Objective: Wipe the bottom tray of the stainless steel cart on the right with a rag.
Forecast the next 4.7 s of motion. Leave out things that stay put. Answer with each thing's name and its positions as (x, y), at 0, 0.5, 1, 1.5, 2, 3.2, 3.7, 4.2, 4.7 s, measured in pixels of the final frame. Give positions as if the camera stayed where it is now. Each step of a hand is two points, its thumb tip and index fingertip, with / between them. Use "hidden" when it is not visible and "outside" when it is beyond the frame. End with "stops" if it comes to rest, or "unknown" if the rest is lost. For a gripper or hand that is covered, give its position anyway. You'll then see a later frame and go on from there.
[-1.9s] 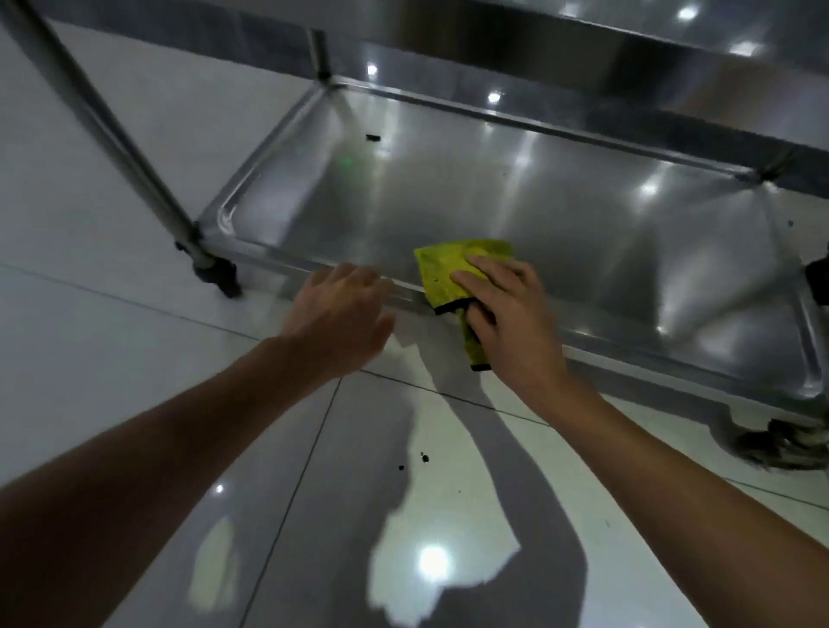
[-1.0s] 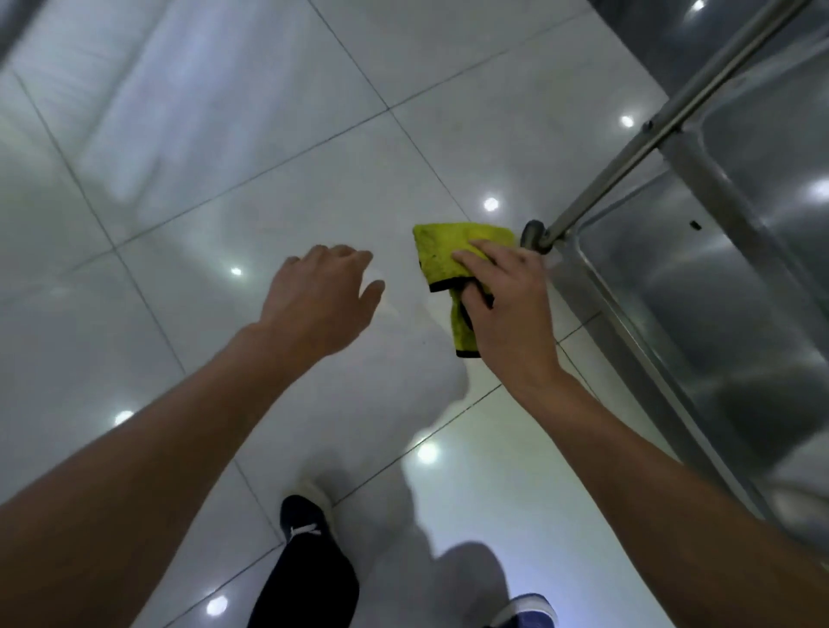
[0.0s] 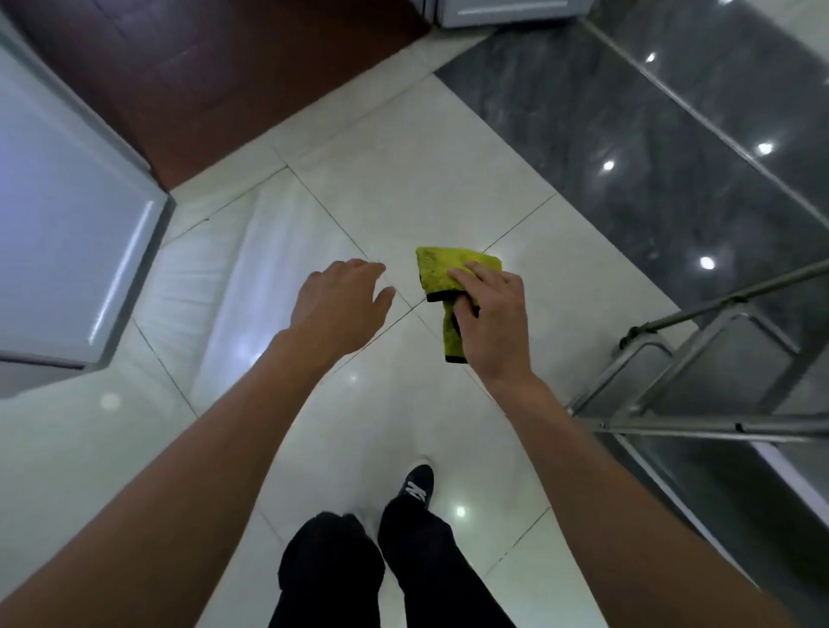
left hand: (390, 284)/(380, 262) (462, 80)/(456, 77) outside outside outside outside outside outside outside
right hand: (465, 294)/(455, 270) (561, 115)/(555, 93) (768, 69)/(771, 50) outside outside outside outside outside outside

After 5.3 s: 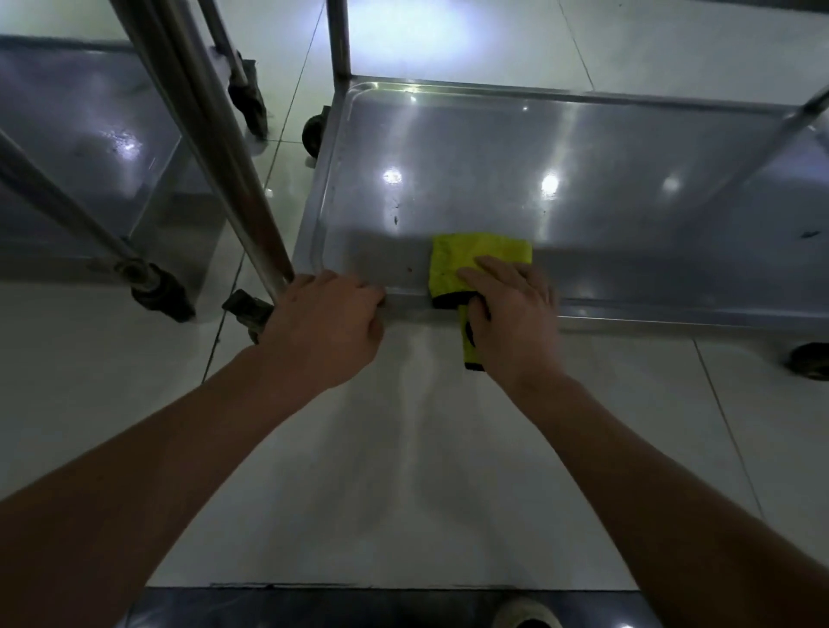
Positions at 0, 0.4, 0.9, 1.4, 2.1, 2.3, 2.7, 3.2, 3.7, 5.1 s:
left hand: (374, 313)/(368, 312) (370, 325)/(363, 304) (357, 330)/(360, 311) (337, 346)/(337, 307) (359, 327)/(350, 312) (378, 321)/(364, 312) (374, 317)/(358, 321) (362, 312)/(351, 322) (367, 307)/(362, 299) (428, 278)/(397, 283)
right hand: (478, 302)/(463, 276) (475, 296)/(464, 262) (388, 288)/(367, 255) (371, 284)/(346, 253) (424, 299)/(399, 256) (452, 292)/(430, 257) (553, 296)/(530, 260) (704, 306)/(688, 264) (567, 272)/(552, 234) (487, 237)/(468, 207)

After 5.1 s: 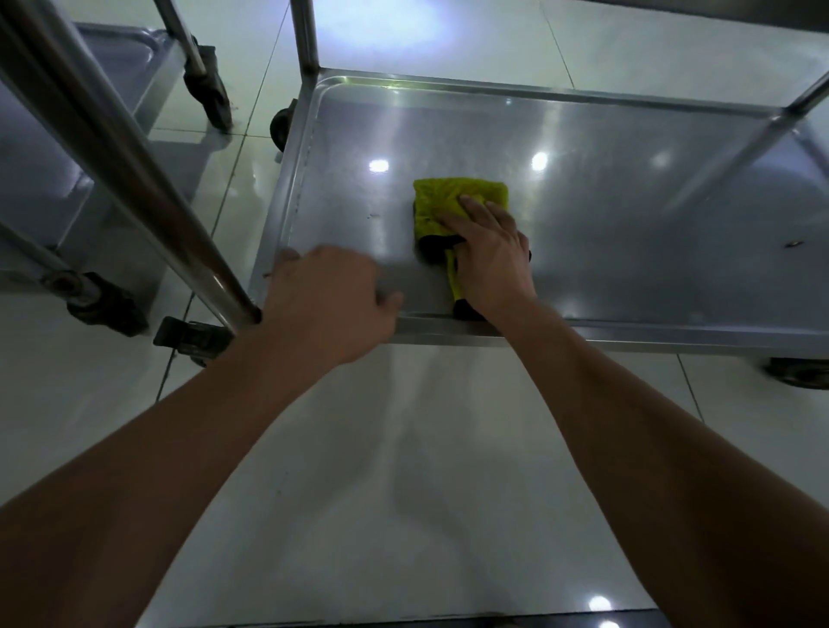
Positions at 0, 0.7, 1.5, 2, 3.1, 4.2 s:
left hand: (398, 292)/(364, 297) (407, 292)/(392, 266) (391, 293)/(387, 270) (390, 293)/(384, 272) (420, 356)/(415, 336) (675, 369)/(639, 345)
right hand: (462, 244)/(442, 212) (611, 241)/(604, 208) (332, 216)/(303, 189) (531, 217)/(519, 191) (552, 339)/(523, 304) (764, 347)/(726, 305)

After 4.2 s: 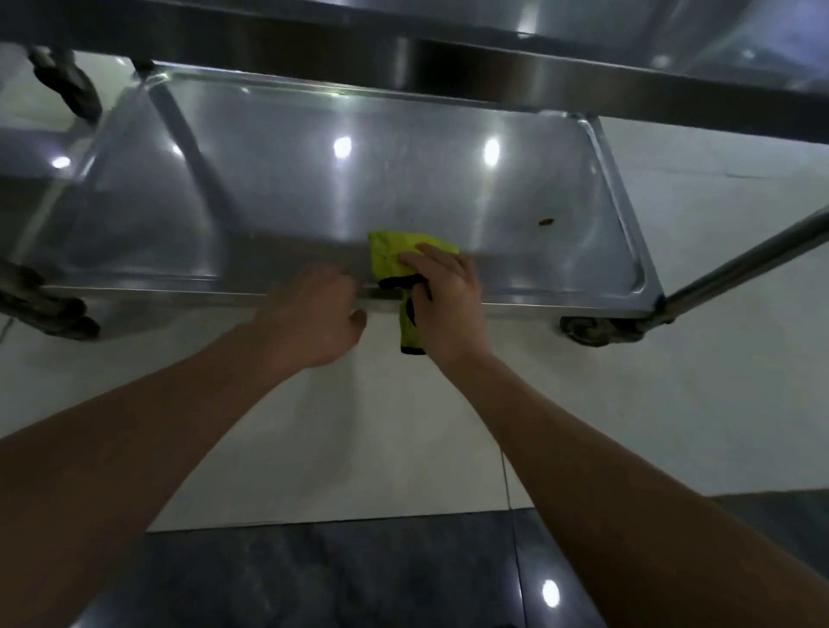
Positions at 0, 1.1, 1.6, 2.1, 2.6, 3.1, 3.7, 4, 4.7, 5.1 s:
left hand: (361, 309)/(352, 294) (401, 294)/(387, 295) (437, 287)/(428, 285) (446, 274)/(430, 286) (404, 283)/(401, 275) (387, 297)/(392, 290) (403, 286)/(390, 302) (402, 281)/(391, 301) (407, 280)/(397, 297) (404, 287)/(399, 296)
right hand: (428, 291)/(406, 259) (429, 278)/(414, 252) (467, 274)/(452, 251) (543, 276)/(529, 252) (619, 283)/(608, 253) (418, 271)/(401, 244) (454, 238)/(436, 215) (573, 246)/(563, 217) (565, 244)/(561, 214) (381, 234)/(357, 209)

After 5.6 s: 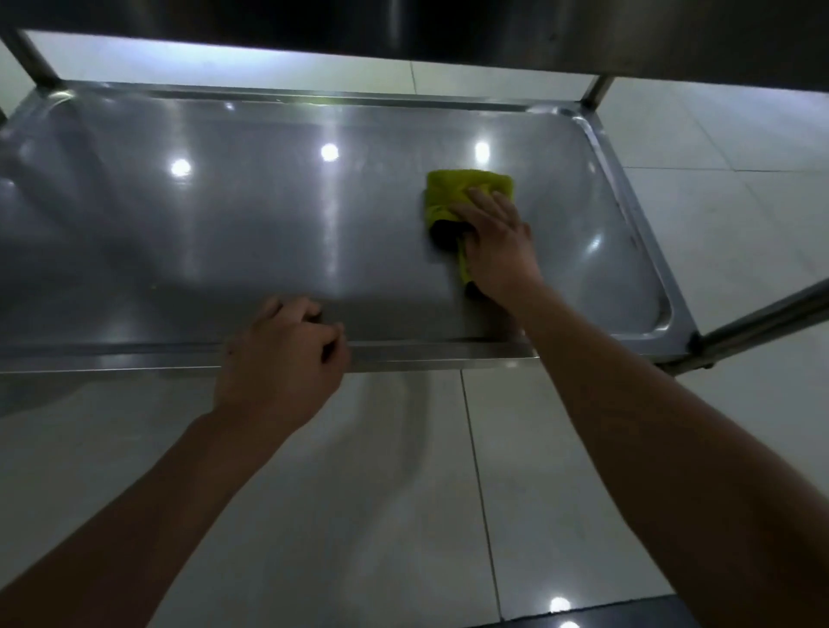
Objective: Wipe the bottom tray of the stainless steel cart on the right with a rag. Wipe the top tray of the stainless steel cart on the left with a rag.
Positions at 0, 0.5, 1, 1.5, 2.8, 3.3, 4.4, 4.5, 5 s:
left hand: (336, 330)/(326, 355) (394, 300)/(378, 297) (415, 311)/(373, 299) (417, 314)/(379, 295) (283, 388)/(274, 349) outside unknown
right hand: (467, 233)/(457, 207) (605, 243)/(597, 211) (424, 229)/(407, 203) (613, 271)/(600, 226) (414, 384)/(392, 349) outside/(146, 552) unknown

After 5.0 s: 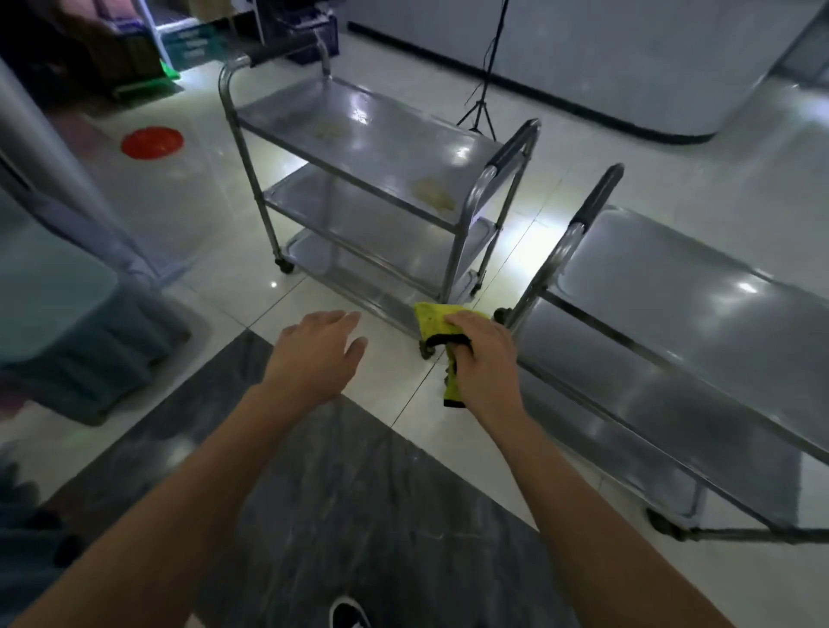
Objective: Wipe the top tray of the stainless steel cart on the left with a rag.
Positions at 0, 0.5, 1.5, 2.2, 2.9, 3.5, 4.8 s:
left hand: (361, 336)/(356, 309) (363, 232)/(364, 219) (356, 157)/(362, 153) (387, 164)/(392, 165) (370, 173)/(375, 169) (373, 174)/(376, 166) (363, 169)/(372, 161)
right hand: (459, 347)/(449, 322) (432, 247)/(426, 227) (406, 172)/(407, 159) (441, 191)/(448, 182) (432, 194)/(446, 190) (382, 176)/(395, 167) (427, 191)/(441, 189)

